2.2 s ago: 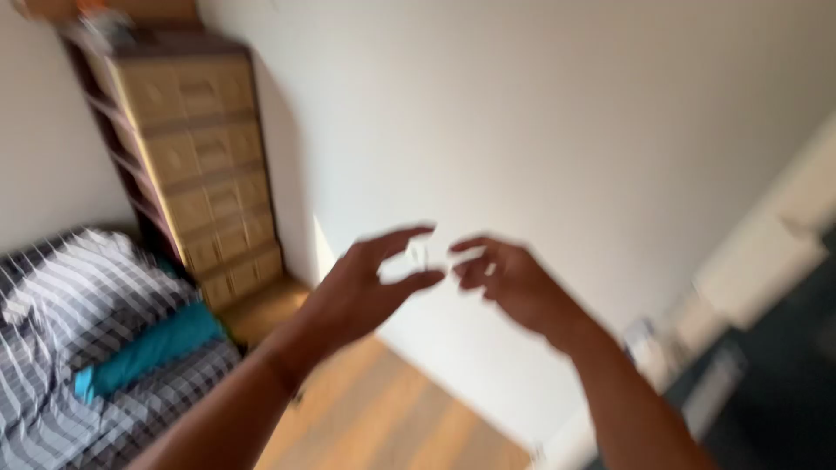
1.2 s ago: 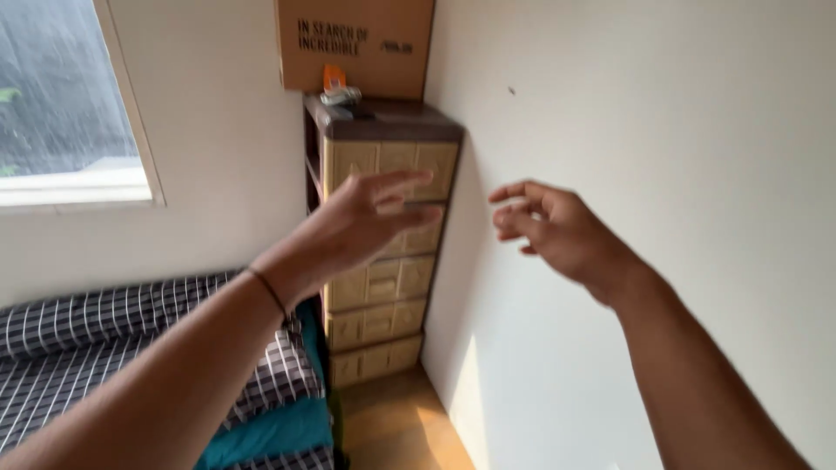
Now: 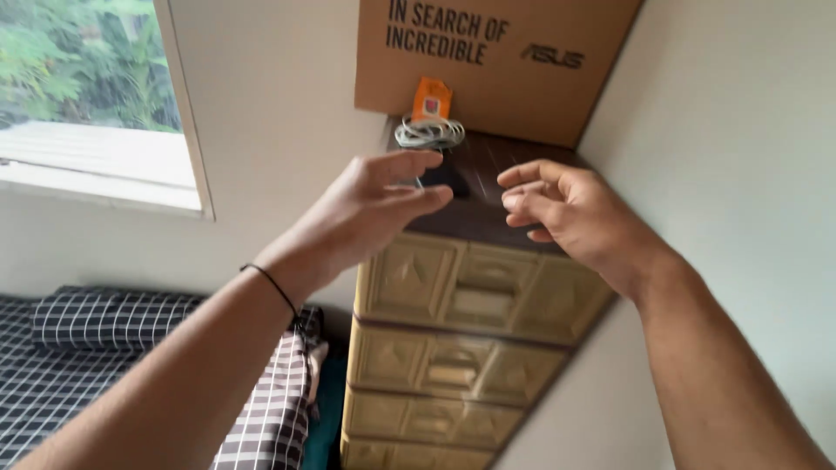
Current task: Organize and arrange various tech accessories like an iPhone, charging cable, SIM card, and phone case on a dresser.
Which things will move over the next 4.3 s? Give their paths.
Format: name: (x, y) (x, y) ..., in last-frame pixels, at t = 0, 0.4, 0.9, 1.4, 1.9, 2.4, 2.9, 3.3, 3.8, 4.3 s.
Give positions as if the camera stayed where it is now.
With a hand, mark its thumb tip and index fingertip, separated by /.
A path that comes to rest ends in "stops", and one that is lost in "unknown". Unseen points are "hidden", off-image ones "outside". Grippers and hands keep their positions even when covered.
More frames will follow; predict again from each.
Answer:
coiled white charging cable: (430, 133) (430, 133) (430, 133) (430, 133) (430, 133) (421, 117) (421, 123) (452, 107) (520, 137) (535, 117)
left hand: (451, 189)/(437, 152) (430, 118)/(425, 103) (440, 60)/(433, 51) (461, 40)/(453, 32) (432, 85)/(420, 75) (425, 104)/(417, 97) (428, 107)/(421, 100) (451, 96)/(449, 81) (463, 104)/(459, 92) (430, 102)/(426, 93)
right hand: (512, 196)/(502, 185) (472, 130)/(464, 126) (477, 74)/(472, 74) (492, 48)/(490, 52) (461, 93)/(460, 95) (414, 110)/(422, 115) (423, 123)/(426, 121) (450, 102)/(461, 105) (522, 131)/(538, 129) (518, 123)/(543, 119)

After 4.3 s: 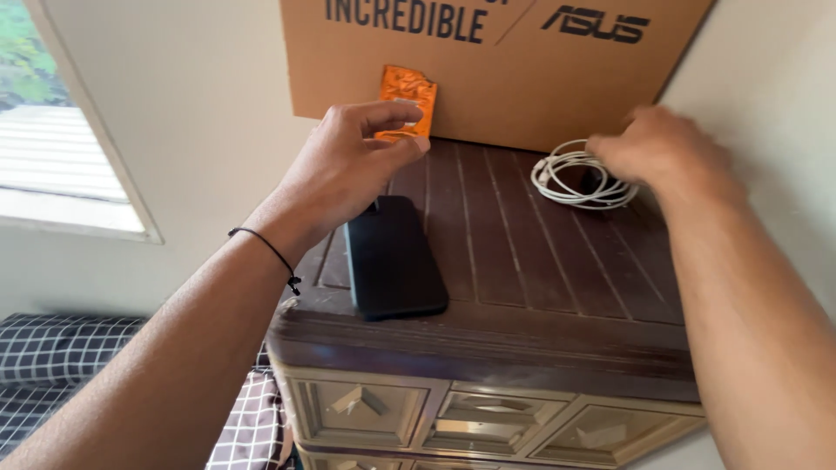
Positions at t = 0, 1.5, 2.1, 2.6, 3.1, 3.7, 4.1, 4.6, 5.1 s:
phone in black case: (395, 258) (494, 172) (722, 196) (697, 226) (678, 242) (657, 259) (645, 269) stops
orange foil packet: (406, 102) (406, 102) (406, 102) (406, 102) (406, 102) (406, 102) (406, 92) (503, 91) (524, 109)
left hand: (423, 144)/(417, 114) (422, 175)/(419, 148) (548, 189)/(542, 163) (527, 194)/(519, 171) (412, 106)/(398, 77) (368, 88)/(344, 73) (385, 97)/(377, 98) (478, 89)/(479, 90) (502, 102)/(503, 106)
right hand: (584, 147)/(627, 132) (471, 214)/(532, 163) (698, 220)/(760, 196) (673, 244)/(724, 229) (521, 101)/(531, 104) (452, 89)/(461, 95) (432, 101)/(436, 103) (525, 96)/(526, 97) (543, 118)/(551, 118)

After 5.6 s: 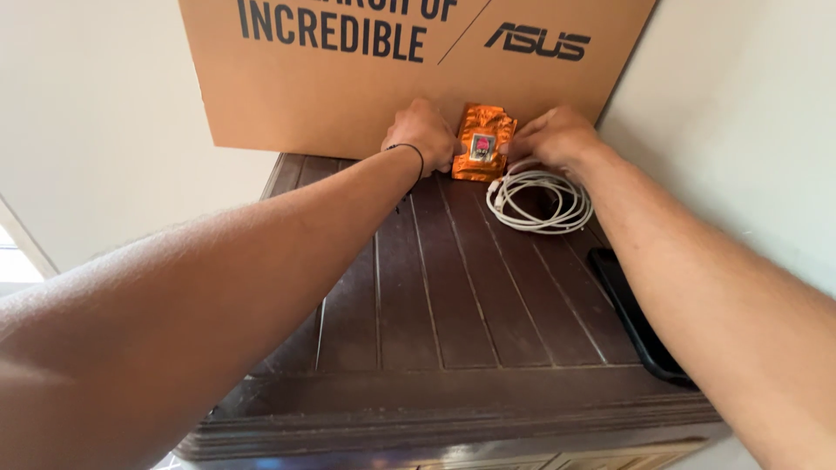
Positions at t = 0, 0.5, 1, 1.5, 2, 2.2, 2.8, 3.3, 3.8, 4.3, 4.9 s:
orange foil packet: (482, 144) (479, 141) outside stops
small blue and white patterned lighter: hidden hidden outside outside outside outside outside outside outside outside (410, 61)
small blue patterned lighter: hidden hidden outside outside outside outside outside outside outside hidden (440, 19)
left hand: (460, 151)/(447, 150) (448, 148)/(420, 140) outside outside outside outside outside outside outside outside (418, 86)/(424, 69)
right hand: (504, 149)/(510, 150) (516, 142)/(527, 141) outside outside outside outside outside outside outside outside (458, 67)/(447, 55)

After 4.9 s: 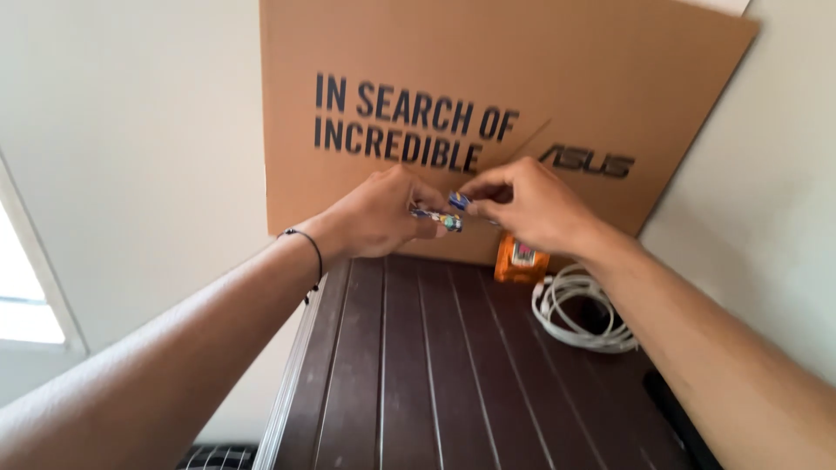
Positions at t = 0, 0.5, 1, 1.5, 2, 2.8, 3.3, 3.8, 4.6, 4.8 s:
small blue and white patterned lighter: (438, 218) (426, 245) (430, 255) (436, 261) (431, 249) (488, 261) (484, 261) (488, 264) (462, 317) (449, 343)
small blue patterned lighter: (462, 202) (453, 245) (451, 257) hidden hidden (491, 275) (486, 273) (487, 276) (463, 328) (452, 353)
left hand: (441, 230)/(447, 213) (424, 258)/(432, 237) (427, 263)/(425, 247) (432, 266)/(431, 248) (425, 262)/(403, 242) (477, 272)/(467, 250) (473, 266)/(460, 249) (471, 270)/(458, 250) (340, 305)/(324, 308) (219, 356)/(217, 376)
right hand: (473, 213)/(465, 200) (442, 238)/(440, 230) (441, 246)/(437, 237) (443, 248)/(436, 236) (446, 256)/(445, 242) (514, 272)/(500, 261) (507, 273)/(502, 260) (506, 276)/(500, 257) (393, 331)/(400, 314) (268, 388)/(284, 357)

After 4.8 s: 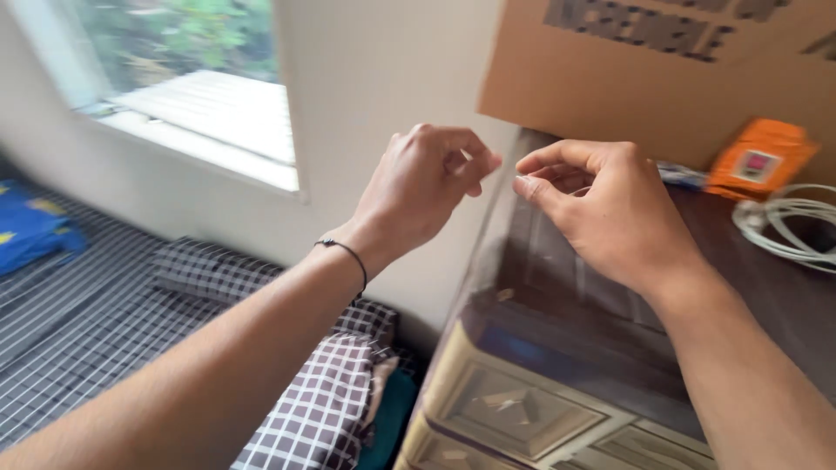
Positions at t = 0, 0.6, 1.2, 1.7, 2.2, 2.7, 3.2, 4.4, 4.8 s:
left hand: (495, 154)/(480, 175) (190, 316)/(205, 330) outside unknown
right hand: (521, 184)/(525, 175) (239, 300)/(251, 277) outside unknown

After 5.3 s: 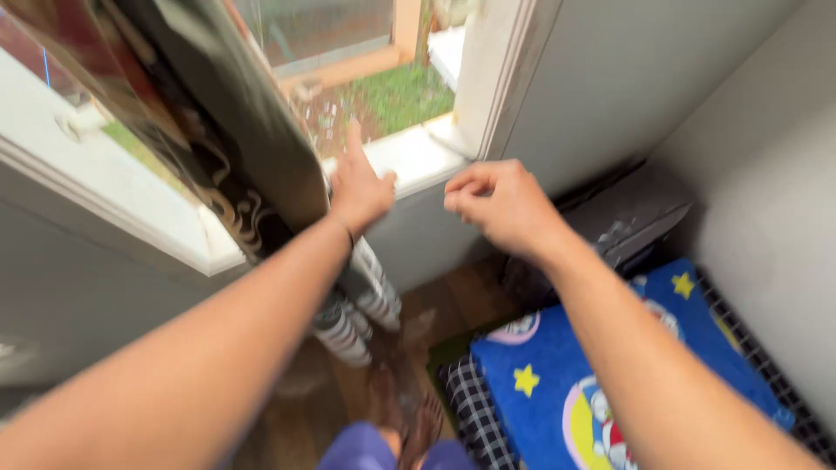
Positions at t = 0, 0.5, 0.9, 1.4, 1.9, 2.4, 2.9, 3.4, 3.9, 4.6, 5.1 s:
round black phone cooler fan: hidden (370, 182) (370, 182) (370, 182) (392, 174) (416, 151) (411, 139) (404, 124) (405, 115) (397, 112) (392, 110)
left hand: (395, 170)/(358, 117) (355, 191)/(320, 135) (363, 209)/(344, 155) (378, 221)/(371, 181) (394, 204)/(390, 175) (417, 178)/(420, 160) (421, 133)/(426, 154) (399, 118)/(411, 134) (400, 108)/(408, 122) (396, 96)/(403, 118) (400, 92)/(399, 118)
right hand: (450, 205)/(451, 200) (421, 167)/(422, 159) (401, 176)/(402, 148) (392, 194)/(392, 156) (388, 202)/(396, 172) (423, 179)/(422, 157) (417, 165)/(418, 137) (428, 121)/(415, 136) (431, 114)/(449, 112) (419, 90)/(388, 113) (427, 104)/(413, 114)

